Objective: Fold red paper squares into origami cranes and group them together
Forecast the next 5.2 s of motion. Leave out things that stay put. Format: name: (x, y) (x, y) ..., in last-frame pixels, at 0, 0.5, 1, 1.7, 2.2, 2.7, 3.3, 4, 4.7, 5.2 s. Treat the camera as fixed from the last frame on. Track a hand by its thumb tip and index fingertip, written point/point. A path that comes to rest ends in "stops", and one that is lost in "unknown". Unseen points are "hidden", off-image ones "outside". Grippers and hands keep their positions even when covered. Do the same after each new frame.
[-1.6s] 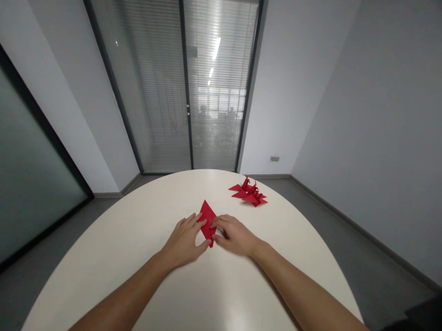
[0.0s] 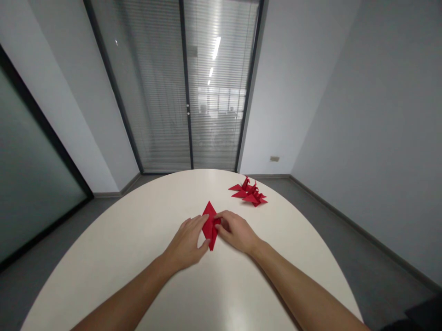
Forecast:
partly folded red origami paper: (211, 225) (211, 227) (211, 226) (210, 228) (209, 232) (208, 235) (210, 228) (210, 232) (215, 229) (216, 229)
left hand: (206, 239)/(210, 218) (206, 233)/(207, 215) (202, 225)/(204, 218) (199, 226)/(201, 222) (198, 222)/(199, 223) (198, 222)/(198, 217) (198, 223)/(200, 211) (202, 225)/(206, 217) (203, 231)/(211, 223) (210, 237)/(215, 232)
right hand: (219, 227)/(214, 220) (223, 230)/(215, 224) (223, 229)/(218, 227) (222, 220)/(221, 219) (218, 223)/(219, 223) (217, 225)/(219, 225) (221, 220)/(222, 199) (217, 219)/(210, 208) (227, 212)/(221, 213) (225, 209)/(226, 204)

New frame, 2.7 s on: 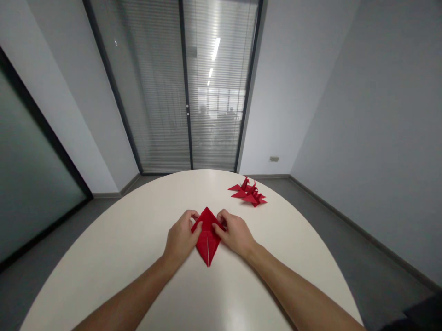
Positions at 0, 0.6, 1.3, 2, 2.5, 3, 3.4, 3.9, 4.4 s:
partly folded red origami paper: (208, 235) (210, 228) (210, 232) (215, 229) stops
left hand: (198, 223)/(198, 218) (198, 223)/(200, 212) (202, 225)/(206, 217) (202, 232)/(210, 224) (209, 238)/(215, 233) (207, 239)/(211, 241) (207, 240)/(209, 246) (205, 240)/(208, 246) (204, 240)/(208, 241)
right hand: (217, 225)/(219, 225) (221, 220)/(222, 199) (217, 219)/(210, 208) (227, 213)/(221, 213) (225, 210)/(225, 204) (225, 215)/(220, 214) (231, 234)/(224, 236) (231, 228)/(224, 227) (227, 223)/(226, 219)

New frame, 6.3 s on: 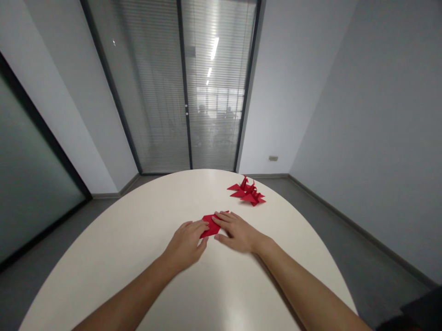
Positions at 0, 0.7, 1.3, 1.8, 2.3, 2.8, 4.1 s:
left hand: (204, 237)/(212, 229) (207, 232)/(209, 231) (202, 227)/(202, 231) (200, 230)/(206, 228) (203, 232)/(208, 228) (209, 238)/(211, 229) (207, 245)/(217, 237)
right hand: (216, 239)/(211, 218) (218, 229)/(216, 231) (221, 226)/(222, 229) (222, 226)/(217, 227) (220, 235)/(217, 240) (222, 230)/(213, 229) (219, 231)/(212, 230)

